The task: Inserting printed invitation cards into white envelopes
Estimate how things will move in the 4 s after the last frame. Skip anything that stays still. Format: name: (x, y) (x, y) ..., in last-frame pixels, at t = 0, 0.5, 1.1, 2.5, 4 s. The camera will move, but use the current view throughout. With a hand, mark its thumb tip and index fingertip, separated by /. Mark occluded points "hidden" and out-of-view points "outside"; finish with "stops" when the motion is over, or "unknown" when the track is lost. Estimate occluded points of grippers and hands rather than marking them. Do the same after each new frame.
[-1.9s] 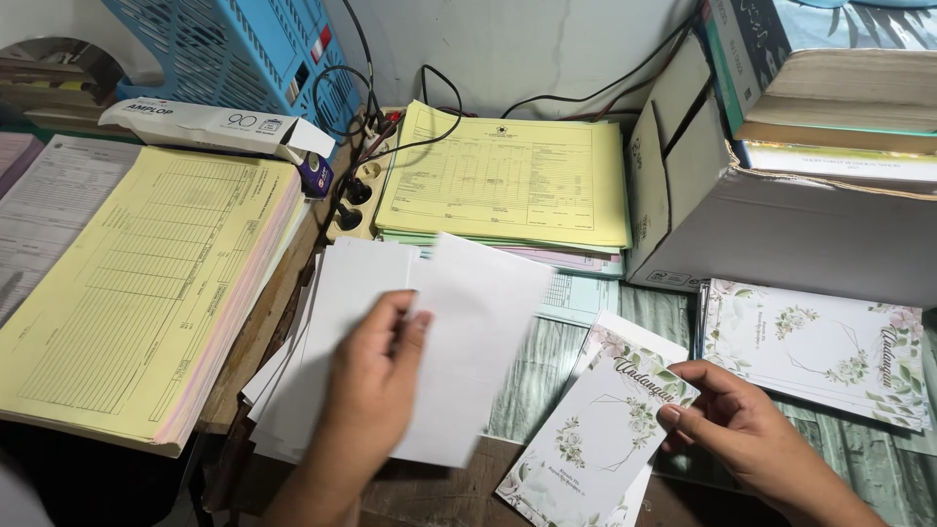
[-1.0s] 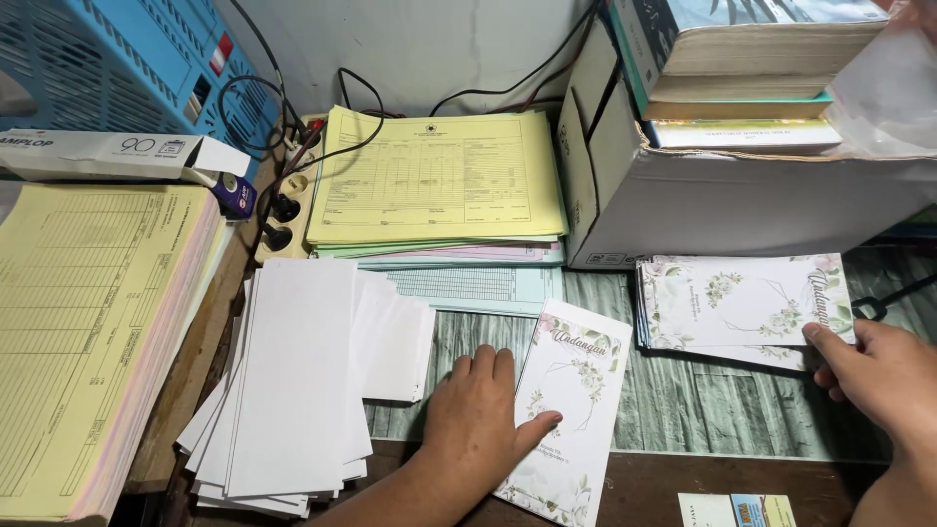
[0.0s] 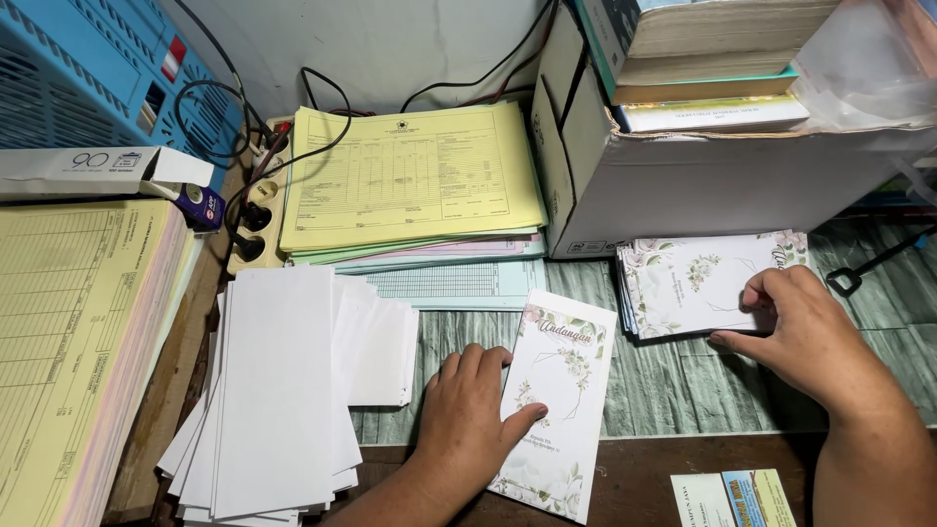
white envelope: hidden hidden hidden (699, 423) (261, 366)
floral invitation card with blue-cornered inside: (553, 410) (551, 418) (551, 415) (518, 356) (554, 414)
left hand: (542, 408)/(507, 360) (524, 418)/(510, 375) (515, 386)/(520, 381) (474, 343)/(483, 333) (306, 415)/(214, 346)
right hand: (719, 340)/(747, 310) (699, 340)/(718, 318) (650, 352)/(638, 315) (788, 391)/(770, 343) (611, 377)/(596, 338)

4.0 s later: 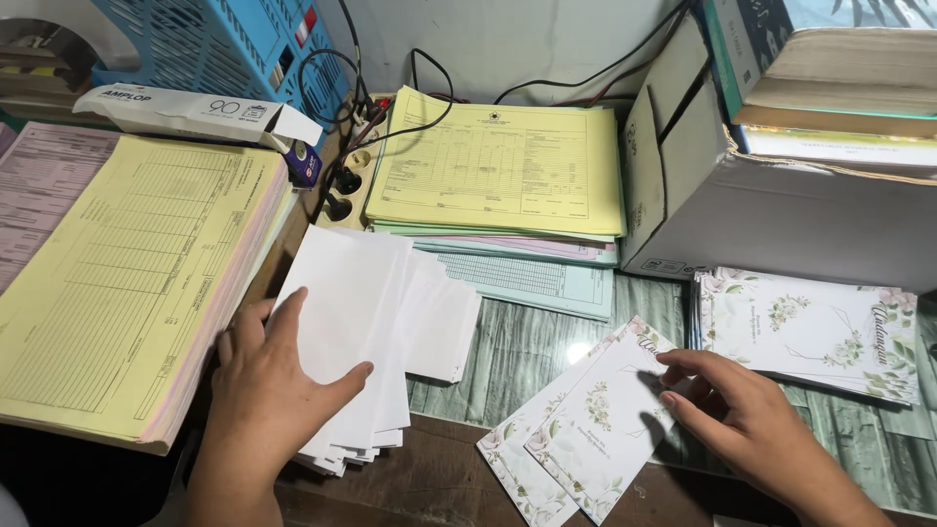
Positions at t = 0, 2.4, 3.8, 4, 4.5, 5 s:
white envelope: (337, 319) (349, 341) stops
floral invitation card with blue-cornered inside: (605, 425) (611, 426) (682, 408) (674, 399) (663, 388) (653, 373)
right hand: (670, 402)/(659, 359) (651, 395)/(650, 335) (768, 363)/(767, 345) (752, 352)/(738, 341) (728, 374)/(725, 299) (736, 359)/(736, 322)

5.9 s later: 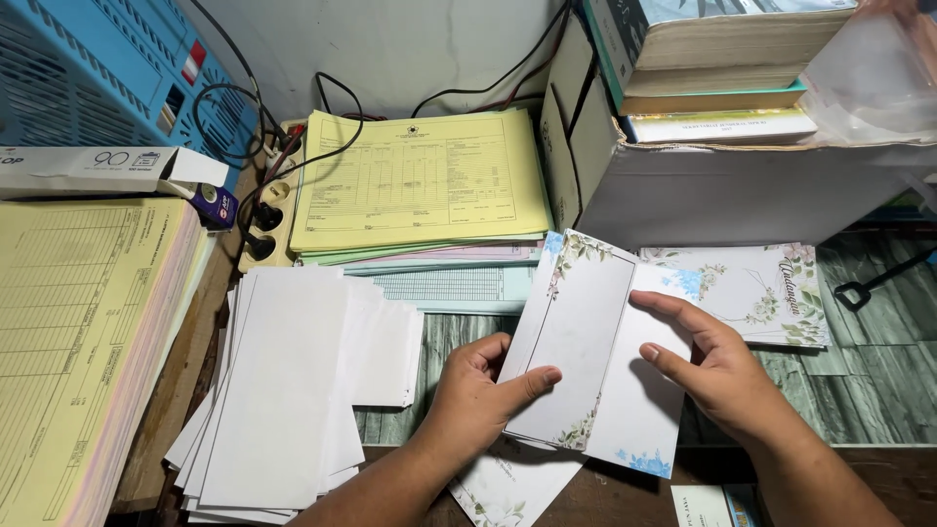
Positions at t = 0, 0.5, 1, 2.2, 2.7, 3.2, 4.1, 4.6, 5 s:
floral invitation card with blue-cornered inside: (630, 373) (574, 332) (582, 358) (614, 375) (602, 342) (642, 314) (669, 358) (643, 381) (641, 371)
floral invitation card: (574, 341) (626, 332) (710, 395) (713, 435) (660, 363) (694, 370) (655, 380) (636, 389) (633, 382)
left hand: (557, 373)/(547, 363) (518, 335)/(514, 374) (526, 401)/(543, 418) (592, 443)/(587, 425) (563, 383)/(553, 350) (574, 420)/(551, 322) (567, 433)/(580, 337) (579, 429)/(571, 331) (560, 405)/(571, 373)
right hand: (644, 350)/(632, 300) (676, 344)/(642, 310) (703, 304)/(660, 301) (675, 381)/(664, 385) (792, 297)/(696, 303) (709, 383)/(736, 339) (695, 411)/(716, 337) (703, 398)/(769, 331) (733, 434)/(730, 358)

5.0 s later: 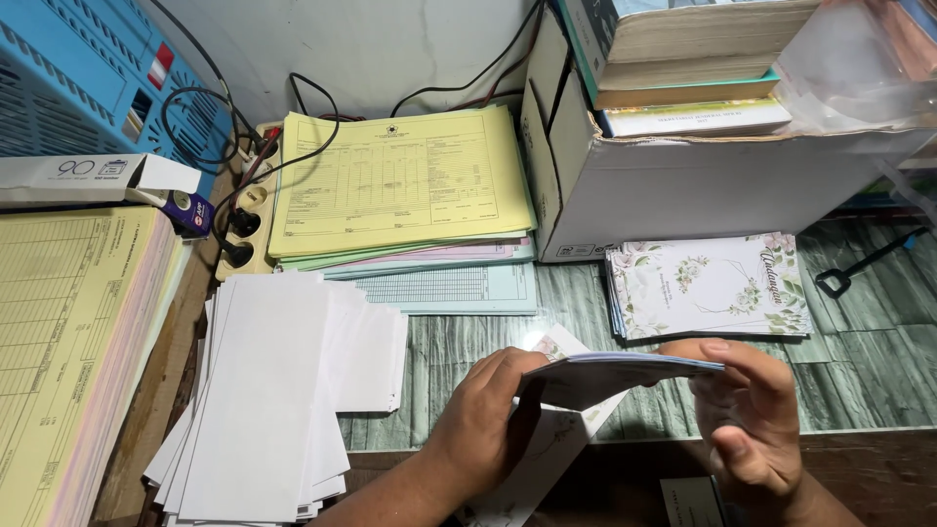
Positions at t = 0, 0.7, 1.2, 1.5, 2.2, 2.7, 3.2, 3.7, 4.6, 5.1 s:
floral invitation card with blue-cornered inside: (622, 369) (712, 297) (701, 301) (705, 291) (703, 280) (711, 308) (711, 308) (711, 308) hidden hidden
floral invitation card: (549, 439) (549, 439) (549, 439) (549, 439) (525, 420) stops
floral invitation card: (615, 381) (727, 304) (716, 308) (717, 296) (723, 312) (731, 373) (730, 359) (732, 355) (734, 343) (727, 319)
left hand: (542, 406)/(552, 374) (528, 377)/(531, 341) (538, 387)/(542, 363) (539, 388)/(543, 361) (545, 468)/(510, 353) (545, 463)/(512, 350) (546, 457)/(516, 350) stops
right hand: (713, 430)/(709, 353) (778, 289)/(831, 320) (763, 298)/(789, 266) (700, 354)/(716, 330) (652, 348)/(671, 346) (739, 413)/(761, 387) (719, 391)/(694, 344) (712, 430)/(675, 316) (722, 408)/(685, 304) (699, 382)/(678, 287)

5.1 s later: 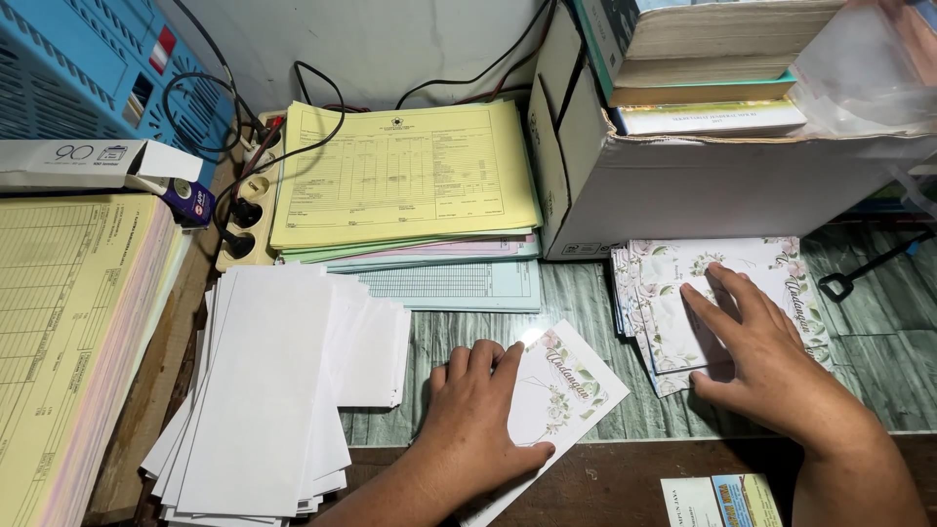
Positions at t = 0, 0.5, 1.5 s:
floral invitation card: (732, 322) (731, 333) (734, 295)
right hand: (702, 384)/(683, 289) (706, 401)/(676, 296) (760, 303)/(838, 245)

